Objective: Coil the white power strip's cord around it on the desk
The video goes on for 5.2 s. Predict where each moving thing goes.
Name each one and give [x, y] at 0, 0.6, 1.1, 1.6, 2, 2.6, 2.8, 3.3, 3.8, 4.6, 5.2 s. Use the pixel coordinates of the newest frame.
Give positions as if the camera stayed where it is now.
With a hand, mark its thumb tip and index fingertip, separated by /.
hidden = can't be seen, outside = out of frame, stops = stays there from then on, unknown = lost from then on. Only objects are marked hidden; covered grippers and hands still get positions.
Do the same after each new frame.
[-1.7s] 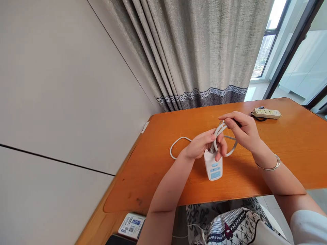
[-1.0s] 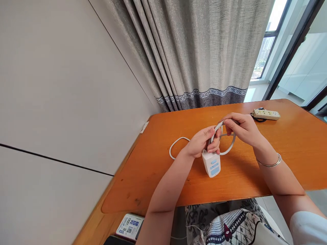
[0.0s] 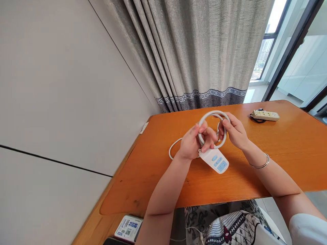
white power strip with blue sockets and white cord: [215, 159] [187, 133] [169, 132] [189, 147] [191, 159] [175, 135] [180, 137] [195, 154] [203, 166] [203, 172] [180, 139]
left hand: [200, 119]/[198, 133] [152, 112]/[166, 121] [98, 116]/[121, 124] [143, 110]/[162, 124] [153, 114]/[165, 132] [117, 107]/[140, 124] [144, 109]/[160, 124] [202, 128]/[207, 135] [210, 128]/[211, 140] [182, 116]/[188, 135] [127, 114]/[155, 128]
right hand: [223, 120]/[213, 120] [213, 138]/[209, 135] [220, 142]/[220, 140] [200, 154]/[193, 130] [204, 168]/[191, 135] [208, 130]/[202, 125] [207, 135]/[201, 131] [213, 145]/[209, 143] [215, 130]/[211, 124] [220, 141]/[211, 131] [210, 143]/[207, 138]

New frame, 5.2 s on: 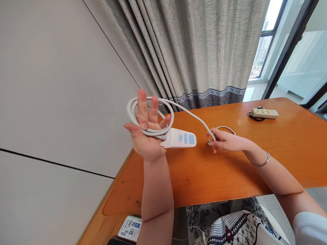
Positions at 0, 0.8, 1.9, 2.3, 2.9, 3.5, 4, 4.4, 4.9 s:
white power strip with blue sockets and white cord: [179, 139] [190, 141] [205, 171] [201, 173] [193, 166] [178, 143] [193, 147] [202, 156] [194, 168]
left hand: [125, 115]/[153, 129] [171, 120]/[183, 111] [201, 129]/[206, 143] [208, 131]/[206, 146] [154, 112]/[169, 131] [116, 113]/[141, 123] [177, 113]/[184, 125] [211, 129]/[213, 132] [222, 153]/[217, 151]
right hand: [210, 142]/[206, 137] [201, 160]/[196, 149] [218, 127]/[203, 121] [219, 128]/[206, 130] [208, 128]/[202, 139] [210, 132]/[203, 125] [210, 141]/[204, 139] [213, 144]/[210, 145] [220, 152]/[210, 136]

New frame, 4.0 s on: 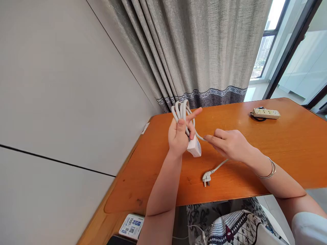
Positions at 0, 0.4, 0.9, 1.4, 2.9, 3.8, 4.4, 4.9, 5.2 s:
white power strip with blue sockets and white cord: [194, 146] [204, 155] [195, 167] [204, 172] [206, 148] [209, 168] [208, 162] [207, 160] [206, 157]
left hand: [179, 112]/[185, 125] [212, 128]/[214, 132] [223, 153]/[219, 151] [207, 131]/[206, 140] [207, 129]/[207, 131] [180, 112]/[204, 123] [197, 116]/[203, 127] [194, 115]/[199, 127] [206, 118]/[208, 119]
right hand: [212, 140]/[205, 139] [214, 143]/[212, 145] [222, 152]/[212, 136] [226, 120]/[212, 128] [204, 154]/[203, 142] [219, 112]/[211, 123] [233, 108]/[218, 124] [224, 112]/[224, 126] [223, 111]/[225, 123]

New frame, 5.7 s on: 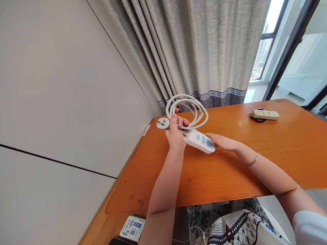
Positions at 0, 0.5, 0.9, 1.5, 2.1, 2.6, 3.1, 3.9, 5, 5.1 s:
white power strip with blue sockets and white cord: [200, 141] [210, 128] [215, 126] [219, 113] [212, 121] [210, 125] [235, 121] [285, 134] stops
left hand: [176, 111]/[178, 115] [195, 118]/[194, 120] [202, 119]/[205, 120] [208, 118]/[205, 119] [184, 117]/[195, 123] [179, 115]/[192, 123] [198, 119]/[196, 116] [204, 132]/[203, 129] [197, 140]/[198, 141] [199, 142]/[199, 142]
right hand: [207, 137]/[199, 143] [214, 130]/[216, 115] [220, 124]/[214, 123] [223, 113]/[219, 111] [213, 124]/[210, 119] [213, 129]/[211, 122] [237, 122]/[237, 118] [289, 133]/[298, 131] [216, 155]/[214, 143] [215, 154]/[214, 143]

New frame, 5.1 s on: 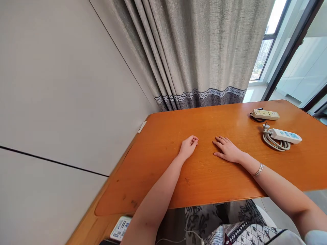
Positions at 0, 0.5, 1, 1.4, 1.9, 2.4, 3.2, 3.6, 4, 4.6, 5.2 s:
white power strip with blue sockets and white cord: [286, 136] [286, 136] [286, 136] [286, 136] [286, 136] [286, 136] [286, 136] [286, 136] [285, 138] [236, 138] [223, 143]
left hand: [197, 141]/[198, 141] [197, 141]/[198, 142] [198, 142]/[199, 142] [198, 142]/[198, 142] [197, 142]/[199, 142] [197, 142]/[199, 142] [197, 142]/[199, 142] [198, 141]/[199, 142] [198, 141]/[198, 141] [199, 141]/[199, 140] [206, 142]/[205, 138]

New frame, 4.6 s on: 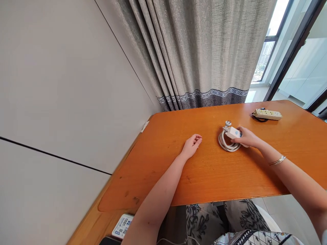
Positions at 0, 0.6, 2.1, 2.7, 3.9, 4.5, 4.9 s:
white power strip with blue sockets and white cord: [238, 136] [225, 141] [247, 127] [258, 125] [295, 126] stops
beige power strip with black cord: [268, 114] [268, 114] [268, 114] [268, 114] [267, 114] [254, 111] [225, 104]
left hand: [201, 139]/[201, 139] [208, 141]/[207, 137] [158, 132]/[153, 130] [183, 131]/[177, 125] [187, 134]/[187, 138] [186, 133]/[188, 132] [194, 136]/[194, 131]
right hand: [230, 140]/[234, 132] [219, 137]/[222, 136] [243, 123]/[245, 120] [255, 132]/[255, 121] [273, 116]/[271, 110] [252, 116]/[258, 111] [223, 111]/[224, 102]

